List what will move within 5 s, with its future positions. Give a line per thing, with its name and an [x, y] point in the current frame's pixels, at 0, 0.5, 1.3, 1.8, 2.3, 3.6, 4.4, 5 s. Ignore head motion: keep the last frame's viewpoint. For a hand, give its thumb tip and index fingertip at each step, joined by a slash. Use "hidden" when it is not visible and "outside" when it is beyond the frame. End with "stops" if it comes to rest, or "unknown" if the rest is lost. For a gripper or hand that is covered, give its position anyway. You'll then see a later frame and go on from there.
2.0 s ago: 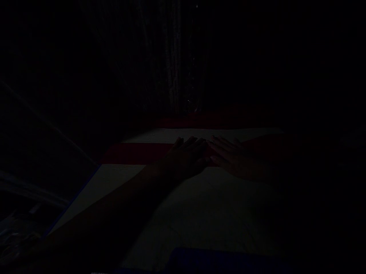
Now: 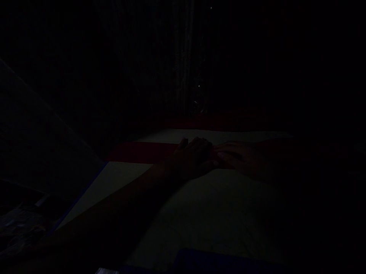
right hand: [218, 152]/[211, 150] [232, 146]/[230, 149] [230, 146]/[226, 148] [227, 149]/[231, 154] [222, 151]/[229, 160] [219, 153]/[217, 139] [220, 148]/[216, 135] [217, 154]/[214, 142]

